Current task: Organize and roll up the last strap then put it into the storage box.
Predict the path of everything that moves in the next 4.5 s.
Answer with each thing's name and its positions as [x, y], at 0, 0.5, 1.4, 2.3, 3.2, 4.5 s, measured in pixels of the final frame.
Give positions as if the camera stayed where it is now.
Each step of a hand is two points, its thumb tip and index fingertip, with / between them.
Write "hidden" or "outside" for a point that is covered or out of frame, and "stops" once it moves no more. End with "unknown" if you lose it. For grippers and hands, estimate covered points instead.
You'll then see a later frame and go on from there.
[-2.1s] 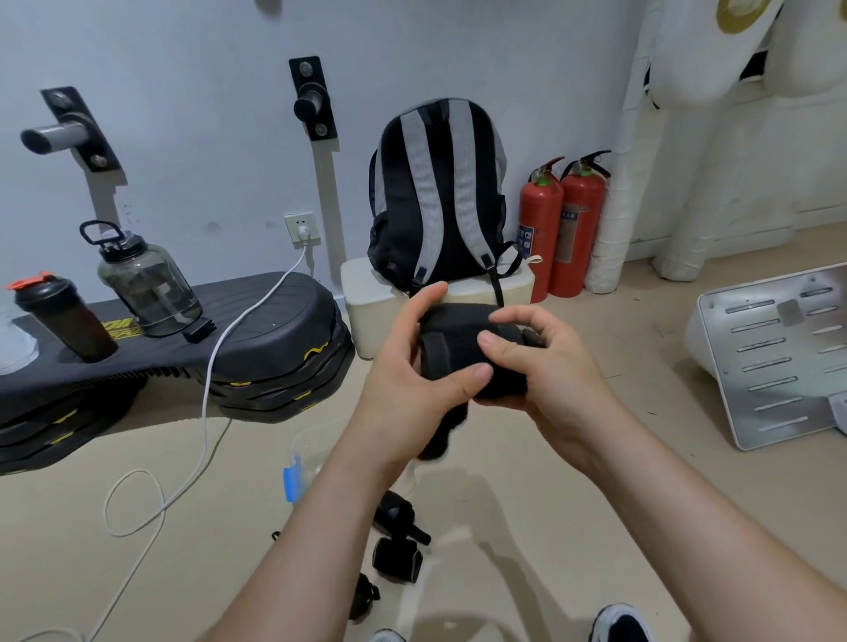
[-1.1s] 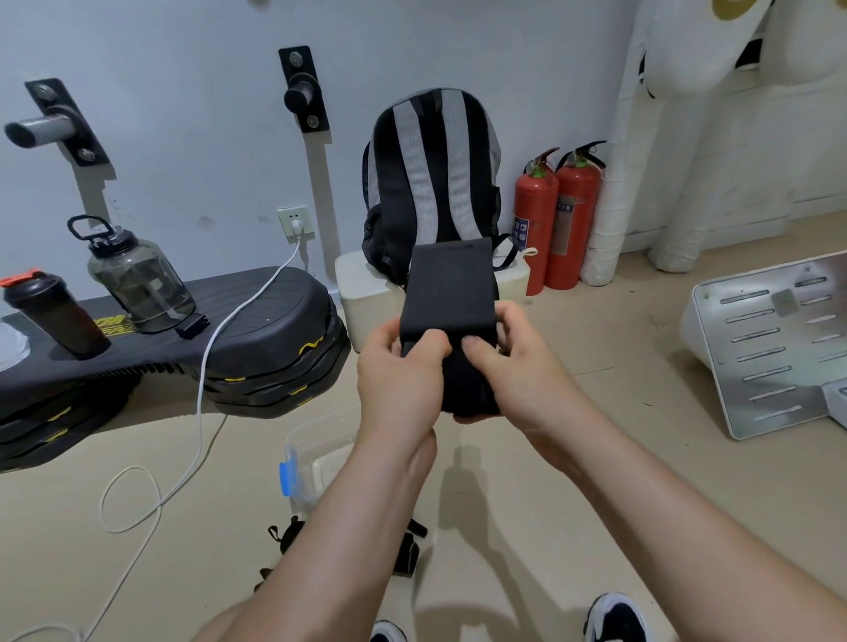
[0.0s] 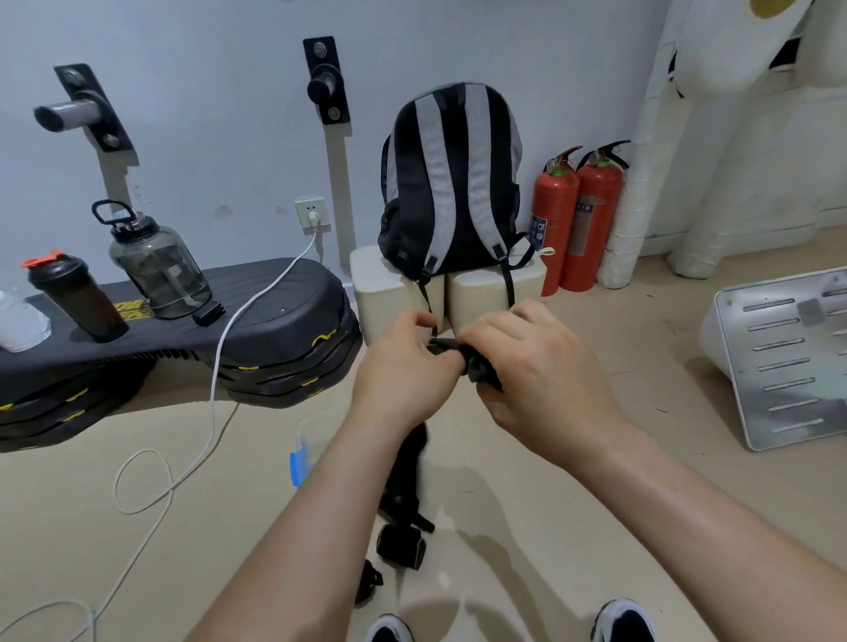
black wrap strap: [463, 360] [434, 337] [414, 383] [511, 389] [477, 371] [491, 331]
left hand: [450, 354]/[438, 320] [442, 352]/[400, 309] [403, 393]/[377, 337] [372, 326]/[381, 356] [484, 339]/[478, 316] [528, 393]/[518, 329]
right hand: [491, 367]/[472, 351] [472, 382]/[453, 368] [463, 425]/[465, 431] [531, 368]/[539, 371] [479, 367]/[481, 352] [520, 322]/[517, 319]

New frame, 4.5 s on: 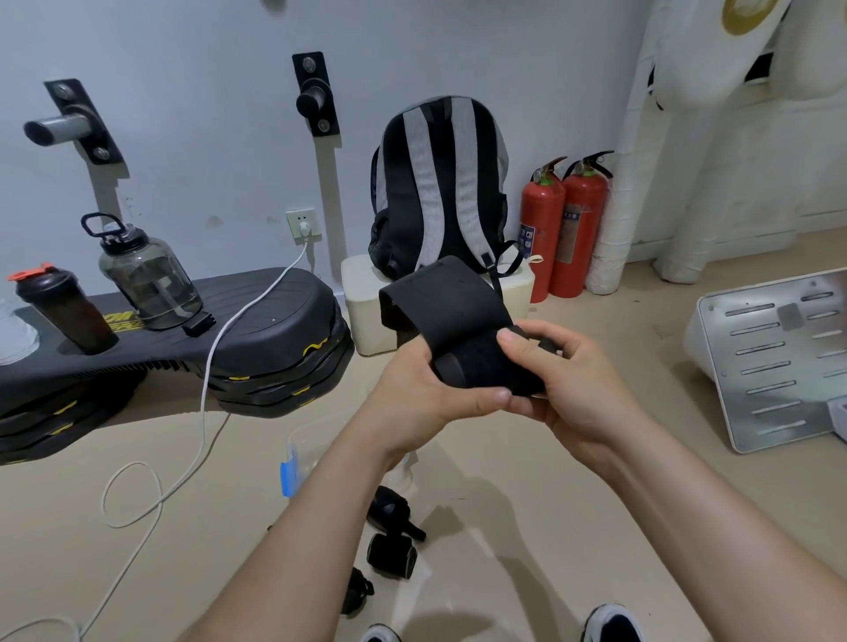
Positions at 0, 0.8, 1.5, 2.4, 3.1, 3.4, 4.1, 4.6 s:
black wrap strap: [470, 342] [475, 349] [490, 350] [517, 366] [487, 355] [488, 358] [498, 358] [483, 377]
left hand: [505, 402]/[496, 339] [492, 359]/[489, 334] [502, 367]/[499, 323] [498, 360]/[516, 338] [471, 344]/[471, 333] [504, 417]/[495, 345] [480, 356]/[493, 345] [466, 335]/[484, 337]
right hand: [497, 333]/[495, 330] [482, 341]/[479, 349] [497, 347]/[503, 338] [500, 332]/[512, 332] [476, 338]/[497, 320] [498, 320]/[488, 329] [488, 375]/[473, 334] [509, 383]/[454, 345]

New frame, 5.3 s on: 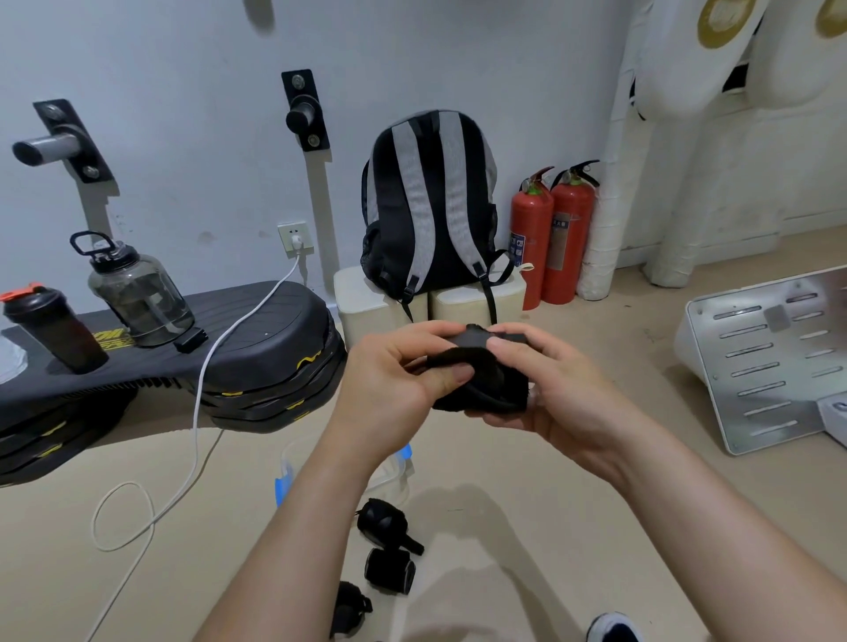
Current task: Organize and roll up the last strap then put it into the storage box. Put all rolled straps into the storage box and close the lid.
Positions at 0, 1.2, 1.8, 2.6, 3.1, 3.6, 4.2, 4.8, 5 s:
black wrap strap: [482, 373] [471, 378] [455, 384] [390, 365] [304, 408] [329, 421] [344, 469] [371, 454] [389, 462]
left hand: [464, 371]/[477, 354] [454, 372]/[438, 348] [458, 368]/[452, 349] [392, 358]/[364, 282] [325, 423]/[312, 345] [349, 437]/[345, 387] [347, 464]/[337, 450] [370, 465]/[375, 443] [386, 472]/[388, 452]
right hand: [485, 341]/[474, 339] [480, 352]/[463, 349] [442, 388]/[439, 335] [414, 309]/[402, 318] [304, 453]/[315, 379] [342, 458]/[320, 411] [402, 464]/[383, 452] [414, 478]/[407, 484] [424, 491]/[412, 494]

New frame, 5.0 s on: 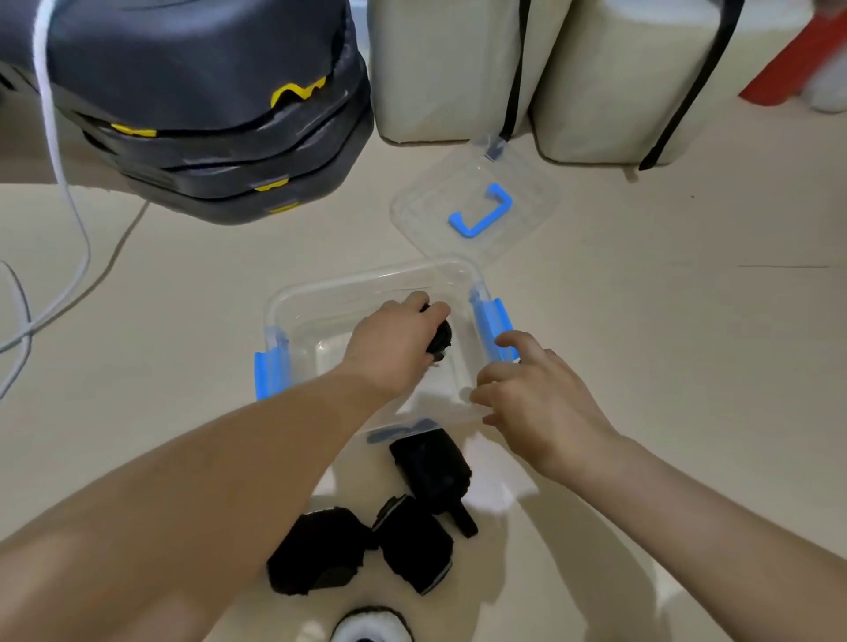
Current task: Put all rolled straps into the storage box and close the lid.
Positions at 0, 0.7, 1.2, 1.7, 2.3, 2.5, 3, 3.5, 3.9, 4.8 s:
black wrap strap: [435, 332] [455, 317] [461, 335] [444, 318] [421, 296] [428, 299] [421, 311] [412, 309] [408, 313] [407, 319]
left hand: [426, 349]/[435, 316] [450, 334]/[440, 294] [455, 345]/[450, 301] [446, 309]/[448, 274] [443, 331]/[424, 264] [450, 337]/[430, 273] [439, 349]/[423, 285] [424, 340]/[415, 284] [428, 339]/[417, 287] [421, 354]/[418, 291]
right hand: [501, 409]/[474, 404] [476, 419]/[474, 371] [512, 402]/[495, 367] [463, 315]/[466, 306] [451, 300]/[444, 301] [477, 273]/[470, 283] [442, 298]/[434, 279] [447, 292]/[435, 297] [429, 276]/[430, 284] [421, 309]/[417, 313]

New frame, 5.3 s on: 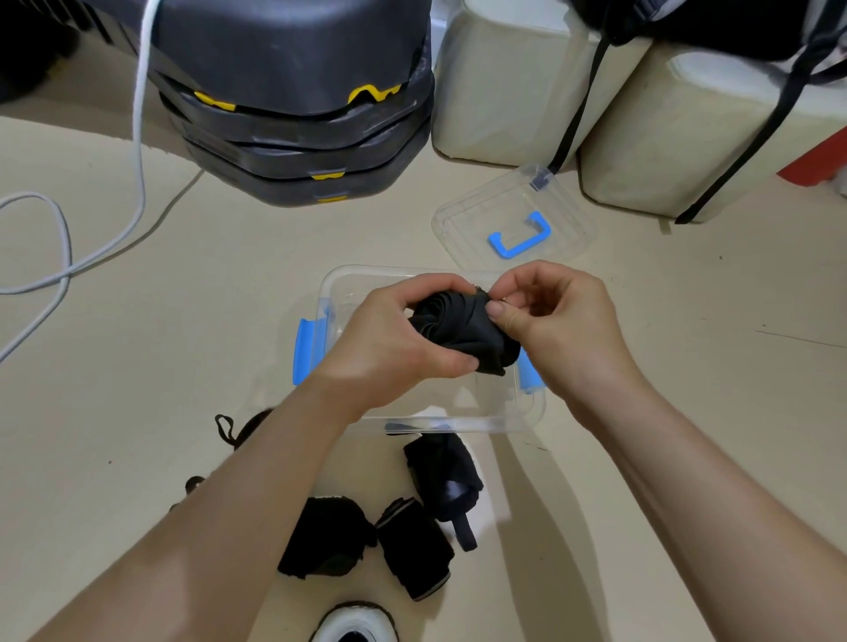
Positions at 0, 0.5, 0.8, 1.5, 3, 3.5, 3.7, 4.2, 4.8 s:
black wrap strap: [464, 330] [460, 332] [442, 337] [477, 339] [476, 324] stops
rolled black strap: [443, 474] [443, 474] [443, 474] [443, 474] [451, 470] [530, 489] [543, 370] [477, 368] [490, 367]
left hand: [473, 366]/[481, 295] [462, 305]/[463, 288] [435, 307]/[441, 291] [486, 377]/[487, 299] [424, 480]/[410, 490] [507, 490]/[485, 481] [508, 399]/[505, 343] [461, 386]/[479, 348] [467, 384]/[453, 354]
right hand: [489, 305]/[491, 295] [472, 292]/[463, 300] [449, 312]/[441, 299] [478, 302]/[461, 321] [443, 487]/[460, 461] [539, 539]/[513, 492] [534, 410]/[530, 335] [466, 383]/[480, 357] [479, 374]/[477, 323]

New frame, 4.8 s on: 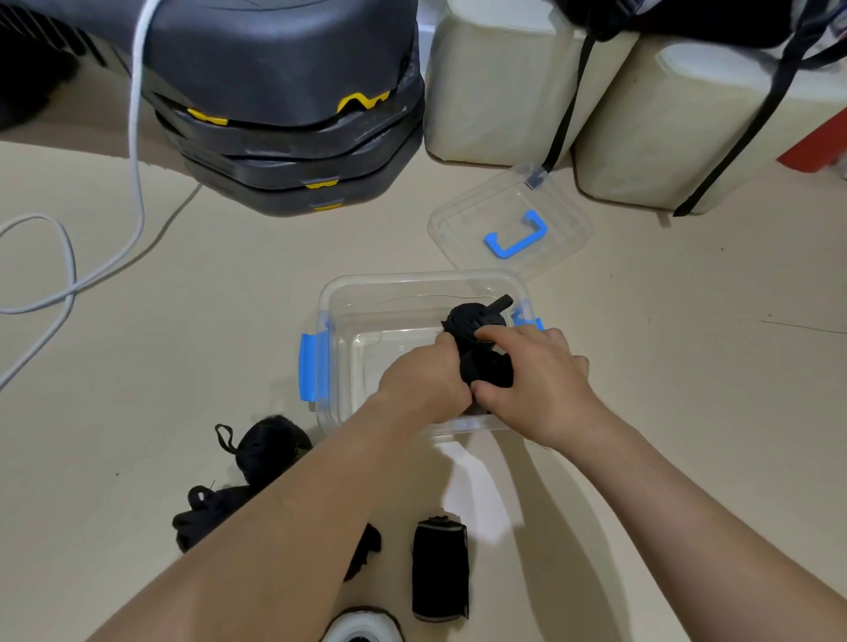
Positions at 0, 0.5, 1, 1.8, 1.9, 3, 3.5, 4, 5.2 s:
rolled black strap: [487, 368] [461, 390] [461, 390] [461, 390] [461, 390] [461, 390] [461, 390] [461, 390] hidden
rolled black strap with pale edge: [441, 568] [441, 568] [432, 574] [418, 320] [417, 330] [409, 347] [409, 347] [409, 347] hidden
rolled black strap: [363, 549] [363, 549] [363, 549] [363, 549] [363, 549] [363, 549] [311, 536] [378, 291] [432, 331]
rolled black strap with yellow label: [271, 450] [271, 450] [271, 441] [425, 376] [431, 383] [411, 395] stops
rolled black strap: [209, 516] [209, 516] [209, 516] [209, 516] [209, 516] [209, 516] [247, 516] [213, 357] [377, 354]
left hand: [465, 386]/[451, 355] [298, 330]/[310, 336] [287, 462]/[278, 412] [424, 389]/[413, 359] [430, 393]/[422, 369] [313, 392]/[339, 379] [261, 548]/[265, 487] [279, 360]/[236, 321] [395, 386]/[407, 336]
right hand: [476, 375]/[472, 324] [409, 450]/[415, 459] [402, 565]/[417, 539] [434, 331]/[418, 315] [431, 341]/[408, 318] [371, 486]/[352, 443] [287, 587]/[290, 524] [355, 313]/[381, 270] [418, 378]/[405, 362]

